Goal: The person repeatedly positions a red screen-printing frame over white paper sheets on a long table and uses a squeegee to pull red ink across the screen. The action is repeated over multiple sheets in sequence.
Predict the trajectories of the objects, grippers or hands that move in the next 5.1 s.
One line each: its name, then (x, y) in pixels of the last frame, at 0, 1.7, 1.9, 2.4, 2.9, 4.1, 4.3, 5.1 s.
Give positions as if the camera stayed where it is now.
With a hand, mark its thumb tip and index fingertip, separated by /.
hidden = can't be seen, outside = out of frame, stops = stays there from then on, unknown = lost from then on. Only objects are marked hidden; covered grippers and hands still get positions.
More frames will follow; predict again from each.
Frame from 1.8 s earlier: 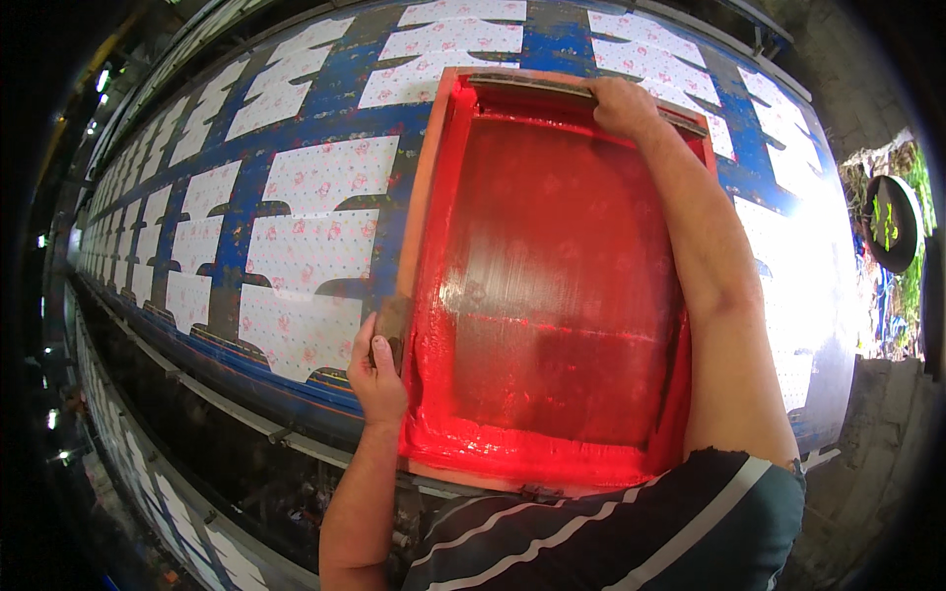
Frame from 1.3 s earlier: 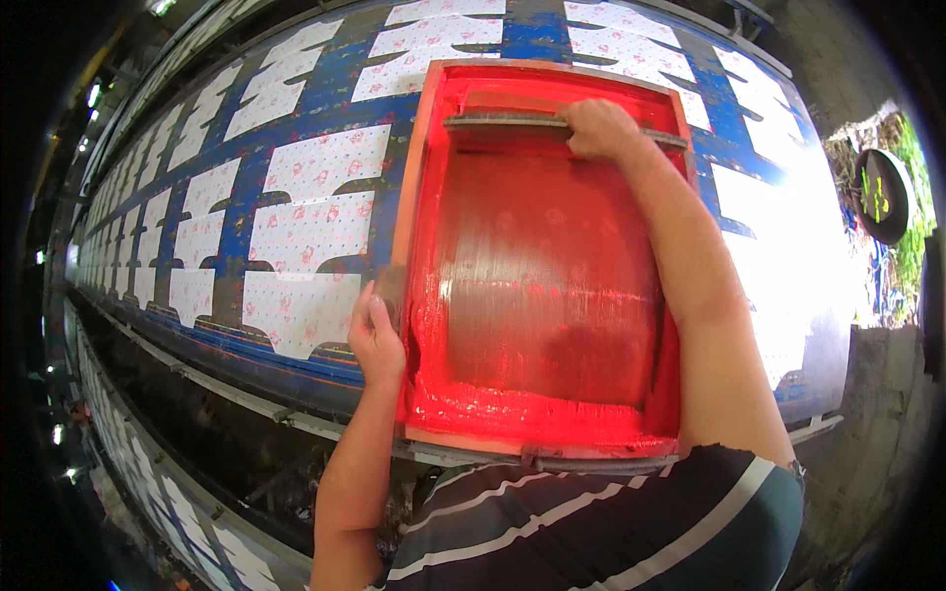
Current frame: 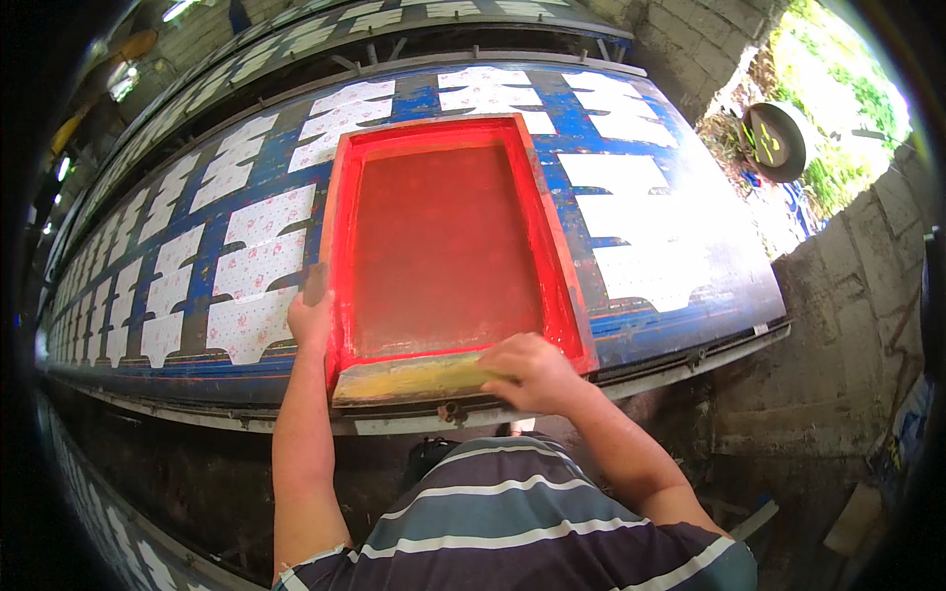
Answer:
red screen-printing frame: (446, 248) (621, 228) (636, 233) (644, 228) (639, 226) (641, 232) (641, 224) (620, 229)
wooden squeegee: (440, 378) (641, 351) (658, 350) (664, 339) (676, 323) (676, 324) (662, 295) (594, 130)
left hand: (330, 292)/(318, 292) (503, 278)/(491, 272) (534, 276)/(522, 272) (552, 270)/(535, 268) (566, 259)/(543, 265) (556, 248)/(535, 248) (553, 252)/(533, 252) (535, 282)/(530, 287)
right hand: (491, 385)/(490, 359) (715, 291)/(710, 273) (726, 289)/(722, 270) (728, 294)/(727, 273) (695, 330)/(682, 315) (691, 331)/(672, 317) (675, 302)/(657, 287) (602, 135)/(589, 130)

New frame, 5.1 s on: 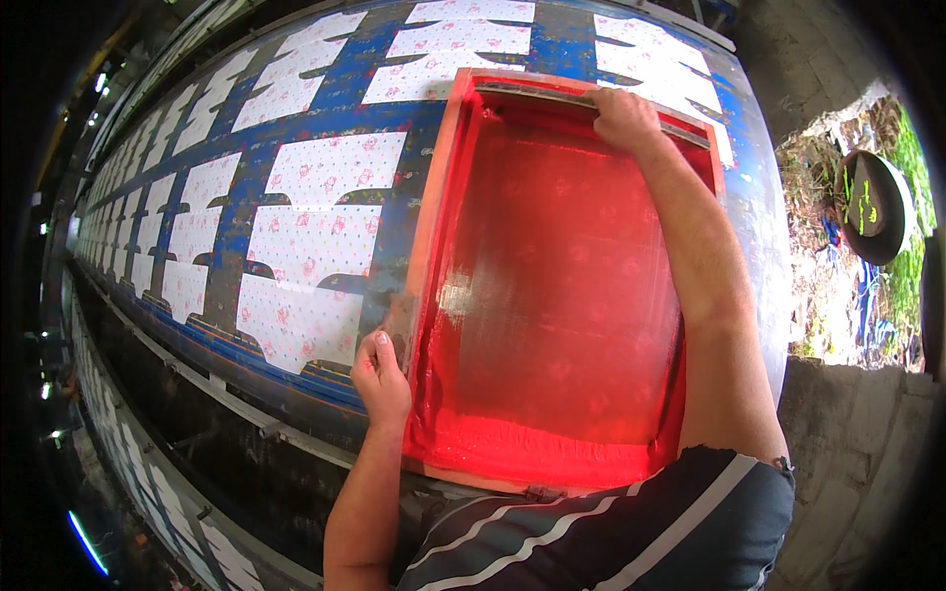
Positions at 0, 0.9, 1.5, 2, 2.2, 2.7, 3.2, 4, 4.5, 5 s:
red screen-printing frame: (562, 278) (570, 301) (575, 309) (561, 268) (503, 257) (208, 494) outside outside outside outside
wooden squeegee: (594, 106) (560, 423) (545, 446) (539, 442) (538, 422) (369, 520) outside outside outside outside
left hand: (381, 334)/(390, 330) (412, 303)/(407, 311) (425, 307)/(402, 301) (411, 324)/(388, 305) (340, 361)/(312, 360) (257, 566)/(259, 570) outside outside outside outside
right hand: (603, 116)/(589, 104) (570, 431)/(552, 412) (684, 417)/(701, 396) (698, 386)/(711, 362) (691, 314)/(706, 276) (355, 332)/(306, 292) (241, 541)/(225, 537) outside outside outside

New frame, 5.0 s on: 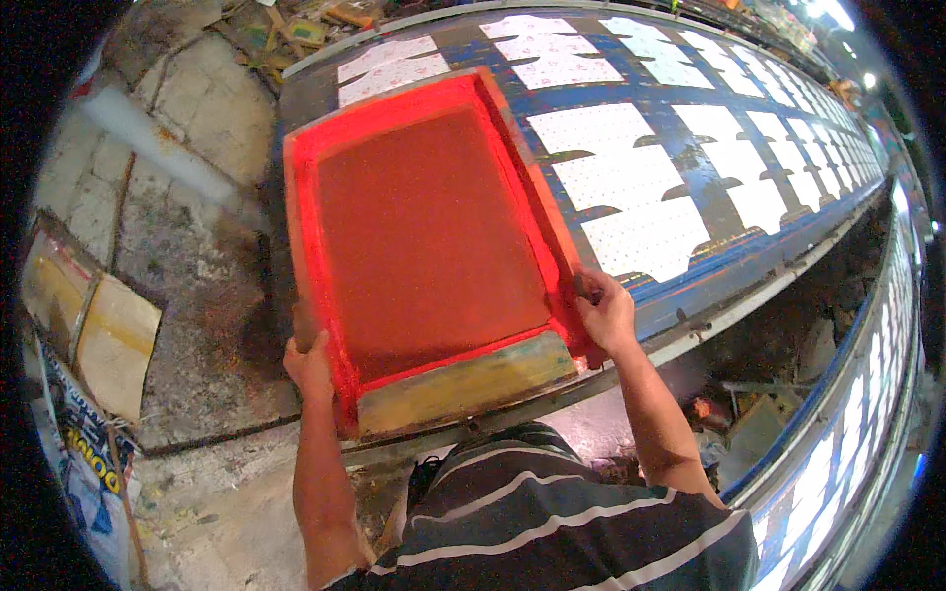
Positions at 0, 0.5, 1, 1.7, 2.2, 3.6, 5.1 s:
red screen-printing frame: (426, 248) (430, 252) (414, 263) (410, 262) (417, 248) (419, 261) (429, 248)
wooden squeegee: (466, 384) (462, 386) (472, 354) (451, 336) (414, 174) (458, 306) (464, 381)
left hand: (323, 331)/(310, 329) (321, 322)/(310, 321) (321, 315)/(308, 307) (321, 323)/(309, 313) (317, 340)/(308, 331) (313, 320)/(308, 311) (319, 330)/(302, 330)
right hand: (582, 300)/(582, 271) (503, 405)/(481, 385) (483, 380)/(470, 348) (457, 339)/(438, 322) (426, 183)/(404, 169) (469, 315)/(473, 304) (580, 307)/(575, 276)

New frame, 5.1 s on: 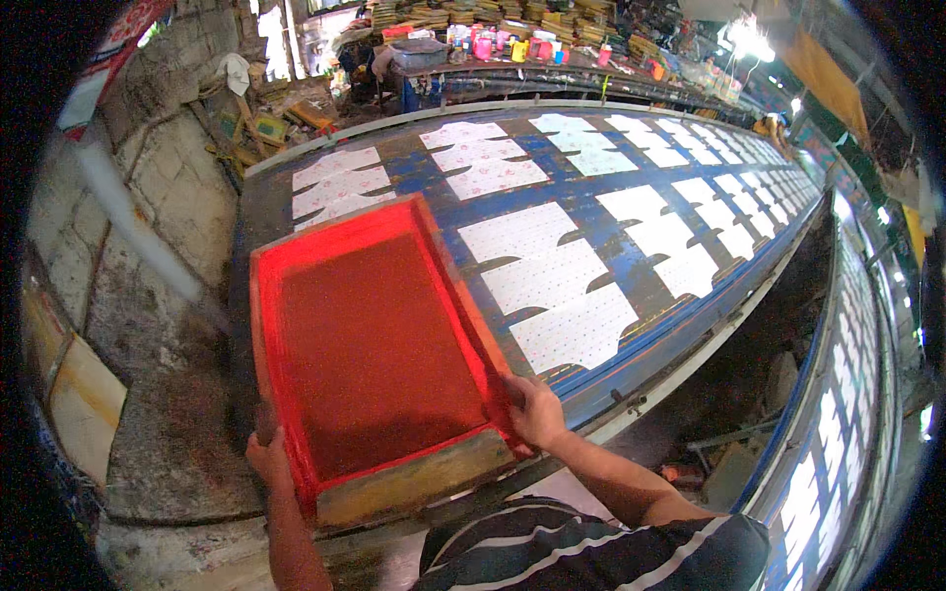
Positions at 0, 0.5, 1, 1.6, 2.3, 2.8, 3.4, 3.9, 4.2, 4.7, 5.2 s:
red screen-printing frame: (372, 358) (394, 340) (513, 288) (557, 281) (555, 287) (557, 288) (558, 289) (544, 292) (542, 288) (542, 295) (554, 299)
wooden squeegee: (414, 479) (425, 464) (561, 404) (602, 390) (610, 373) (602, 352) (588, 337) (515, 227) (498, 192) (518, 215) (585, 327)
left hand: (276, 430)/(260, 429) (278, 416)/(268, 410) (412, 373)/(392, 368) (461, 364)/(448, 360) (479, 344)/(458, 355) (476, 337)/(469, 348) (469, 348)/(456, 343) (458, 374)/(448, 372) (462, 375)/(452, 376) (457, 373)/(440, 376) (463, 350)/(440, 353)
right hand: (515, 403)/(507, 375) (536, 381)/(524, 356) (635, 330)/(627, 307) (660, 325)/(655, 302) (629, 377)/(613, 366) (621, 355)/(605, 348) (601, 342)/(583, 330) (529, 230)/(511, 223) (510, 194)/(496, 191) (531, 218)/(517, 218) (597, 327)/(584, 324)

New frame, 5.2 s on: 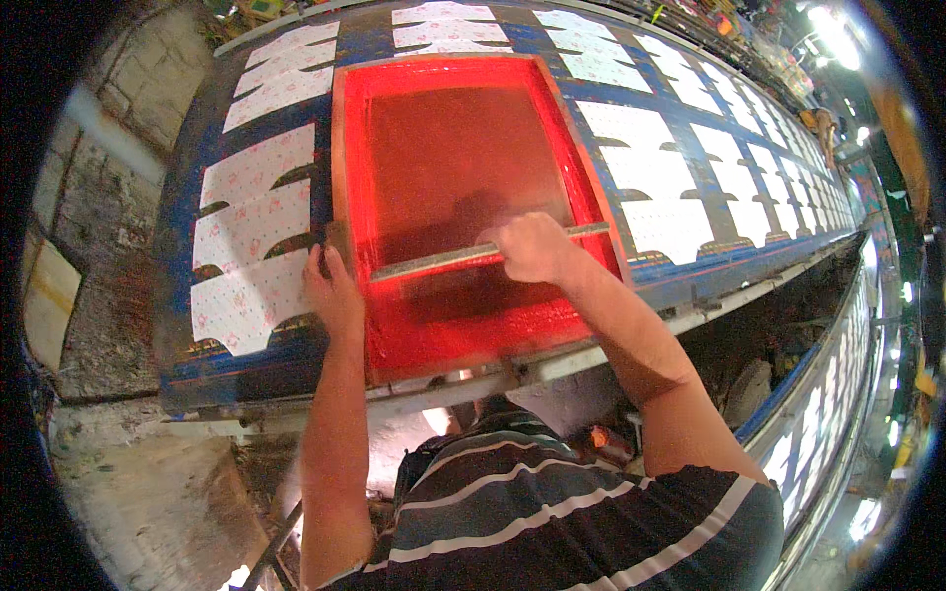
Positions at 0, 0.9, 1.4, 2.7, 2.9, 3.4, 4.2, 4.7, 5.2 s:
red screen-printing frame: (466, 207) (453, 205) (483, 198) (650, 184) (658, 182) (635, 189) (664, 194) (660, 189) (637, 185)
wooden squeegee: (491, 251) (465, 339) (493, 342) (673, 297) (677, 290) (693, 285) (692, 277) (677, 240) (622, 113)
left hand: (330, 249)/(317, 247) (326, 258)/(315, 259) (327, 267)/(317, 264) (556, 227)/(544, 224) (568, 224)/(554, 221) (568, 225)/(553, 225) (592, 203)/(563, 196) (583, 211)/(560, 203) (570, 236)/(548, 231)
right hand: (506, 255)/(492, 247) (584, 297)/(588, 268) (602, 269)/(602, 237) (720, 251)/(717, 236) (723, 245)/(722, 233) (713, 295)/(710, 277) (704, 282)/(687, 269) (683, 246)/(667, 229) (623, 115)/(612, 107)

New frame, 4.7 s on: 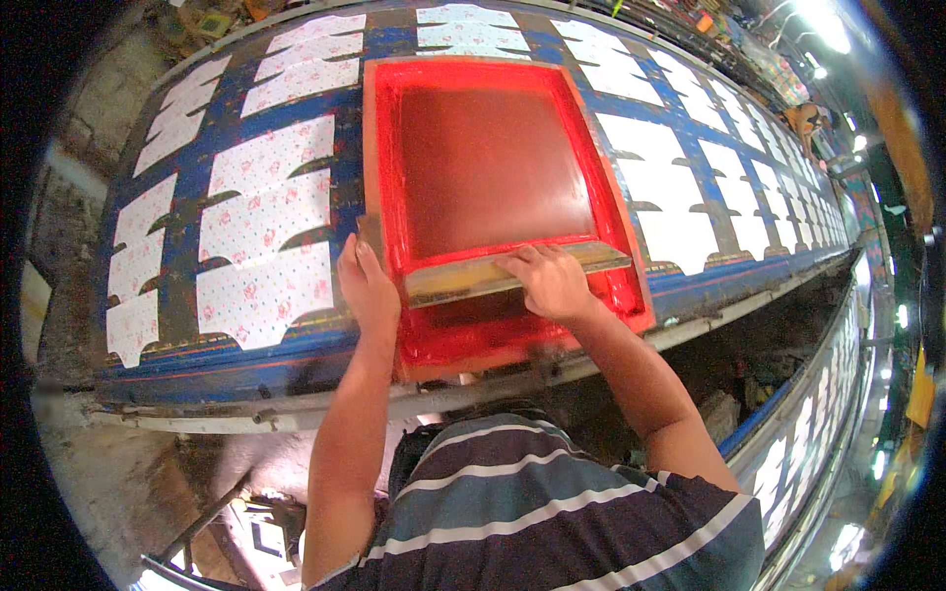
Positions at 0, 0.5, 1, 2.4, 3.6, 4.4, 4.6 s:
red screen-printing frame: (495, 204) (484, 199) (483, 202) (489, 207) (523, 199) (659, 192) (670, 196)
wooden squeegee: (517, 272) (480, 109) (480, 81) (537, 337) (519, 334) (674, 302) (684, 300)
left hand: (361, 246)/(352, 236) (343, 276)/(336, 269) (338, 278)/(334, 272) (365, 243)/(344, 238) (352, 251)/(343, 246) (567, 231)/(557, 225) (585, 232)/(575, 225)
right hand: (527, 279)/(501, 257) (481, 112)/(468, 104) (482, 85)/(477, 83) (518, 384)/(521, 347) (639, 265)/(633, 237) (724, 260)/(722, 238) (731, 259)/(729, 238)

